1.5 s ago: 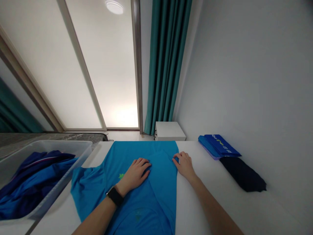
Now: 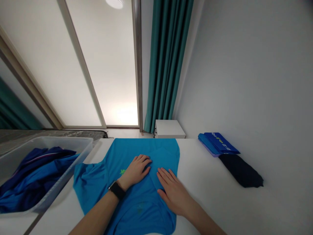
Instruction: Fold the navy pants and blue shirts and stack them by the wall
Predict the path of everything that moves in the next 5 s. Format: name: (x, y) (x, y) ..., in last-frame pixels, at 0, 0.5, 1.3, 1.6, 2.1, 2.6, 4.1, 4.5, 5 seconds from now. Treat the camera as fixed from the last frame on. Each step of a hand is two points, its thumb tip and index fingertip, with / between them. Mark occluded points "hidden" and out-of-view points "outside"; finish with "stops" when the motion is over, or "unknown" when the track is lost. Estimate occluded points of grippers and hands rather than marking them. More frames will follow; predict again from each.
left hand: (150, 167)/(153, 162) (150, 167)/(153, 162) (172, 201)/(174, 177) (172, 211)/(175, 179) (175, 223)/(175, 183) (176, 208)/(173, 178) (130, 207)/(133, 180) (129, 206)/(133, 180) (128, 205)/(133, 180)
right hand: (158, 189)/(155, 173) (161, 192)/(157, 174) (171, 216)/(169, 190) (171, 224)/(170, 193) (178, 216)/(170, 200) (177, 179)/(172, 169) (151, 181)/(153, 166) (168, 154)/(166, 150) (172, 153)/(170, 152)

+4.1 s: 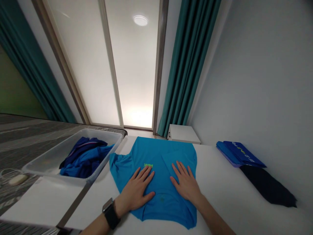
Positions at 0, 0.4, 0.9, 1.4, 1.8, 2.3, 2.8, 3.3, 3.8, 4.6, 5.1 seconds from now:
left hand: (154, 194)/(157, 173) (153, 194)/(156, 172) (153, 192)/(157, 172) (153, 192)/(156, 172) (153, 191)/(157, 172) (152, 191)/(157, 172) (152, 191)/(157, 172) (153, 192)/(157, 172) (152, 191)/(157, 172) (167, 177)/(170, 164) (177, 175)/(174, 160)
right hand: (171, 177)/(172, 165) (185, 156)/(184, 152) (189, 156)/(187, 155) (188, 158)/(187, 154) (177, 170)/(178, 160) (182, 167)/(185, 159) (174, 164)/(175, 155) (172, 165)/(173, 156) (194, 158)/(191, 154) (180, 175)/(178, 165) (181, 198)/(181, 181)

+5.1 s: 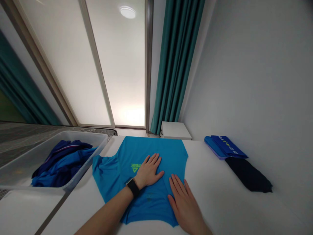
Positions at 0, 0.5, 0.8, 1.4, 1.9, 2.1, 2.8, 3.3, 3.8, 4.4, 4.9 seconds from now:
turquoise T-shirt with green logo: (148, 177) (148, 177) (148, 177) (148, 177) (149, 173) (149, 172) (144, 168) (142, 167) (149, 171) (152, 172) (153, 170)
left hand: (164, 173)/(162, 158) (162, 172)/(162, 158) (139, 177)/(143, 161) (109, 166)/(114, 164) (106, 169)/(110, 160) (103, 167)/(108, 159) (87, 165)/(93, 163) (85, 166)/(90, 164) (108, 165)/(112, 162) (114, 157)/(123, 152) (120, 154)/(120, 157)
right hand: (168, 195)/(168, 178) (168, 200)/(169, 183) (170, 201)/(168, 184) (125, 196)/(117, 192) (127, 195)/(119, 190) (127, 196)/(119, 191) (104, 157)/(99, 158) (101, 157)/(99, 158) (131, 153)/(129, 153) (138, 160)/(135, 156) (145, 154)/(141, 151)

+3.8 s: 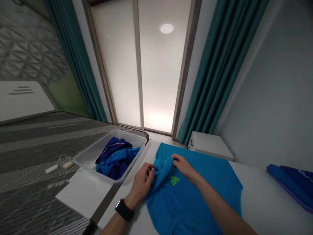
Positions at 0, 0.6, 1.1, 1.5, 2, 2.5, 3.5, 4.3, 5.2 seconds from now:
left hand: (153, 170)/(154, 167) (155, 163)/(163, 159) (159, 160)/(159, 163) (159, 164)/(161, 160) (159, 164)/(161, 162) (159, 164)/(161, 160) (158, 159)/(160, 159) stops
right hand: (173, 162)/(170, 162) (177, 172)/(173, 166) (186, 168)/(182, 163) (180, 171)/(180, 170) (173, 159)/(172, 160) (169, 158)/(168, 158) (173, 157)/(172, 156) (192, 173)/(189, 174) (189, 164)/(186, 160)

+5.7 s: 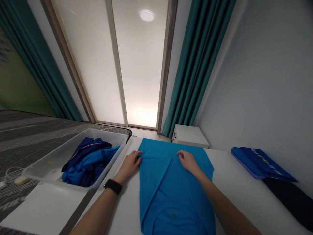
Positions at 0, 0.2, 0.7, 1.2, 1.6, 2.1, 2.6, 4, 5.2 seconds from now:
left hand: (140, 157)/(143, 154) (139, 156)/(142, 154) (139, 156)/(142, 153) (138, 155)/(140, 152) (138, 155)/(140, 152) (132, 154)/(136, 152) (138, 156)/(139, 157) (137, 155)/(138, 156) (140, 157)/(139, 155)
right hand: (180, 155)/(176, 155) (173, 155)/(172, 157) (173, 156)/(174, 159) (172, 156)/(172, 159) (159, 160)/(156, 155) (157, 154)/(156, 150) (151, 150)/(150, 148) (153, 147)/(153, 144) (173, 153)/(170, 150)

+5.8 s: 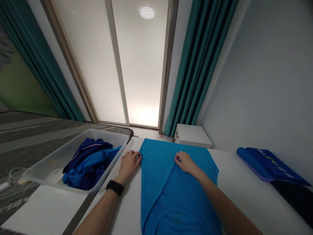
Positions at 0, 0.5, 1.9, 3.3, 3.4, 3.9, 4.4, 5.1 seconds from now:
turquoise T-shirt with green logo: (178, 185) (178, 184) (179, 191) stops
left hand: (140, 157)/(141, 157) (139, 156)/(140, 157) (160, 208)/(164, 183) (167, 223)/(173, 196) (166, 224)/(173, 198) outside/(170, 204) outside/(170, 204) outside/(169, 201)

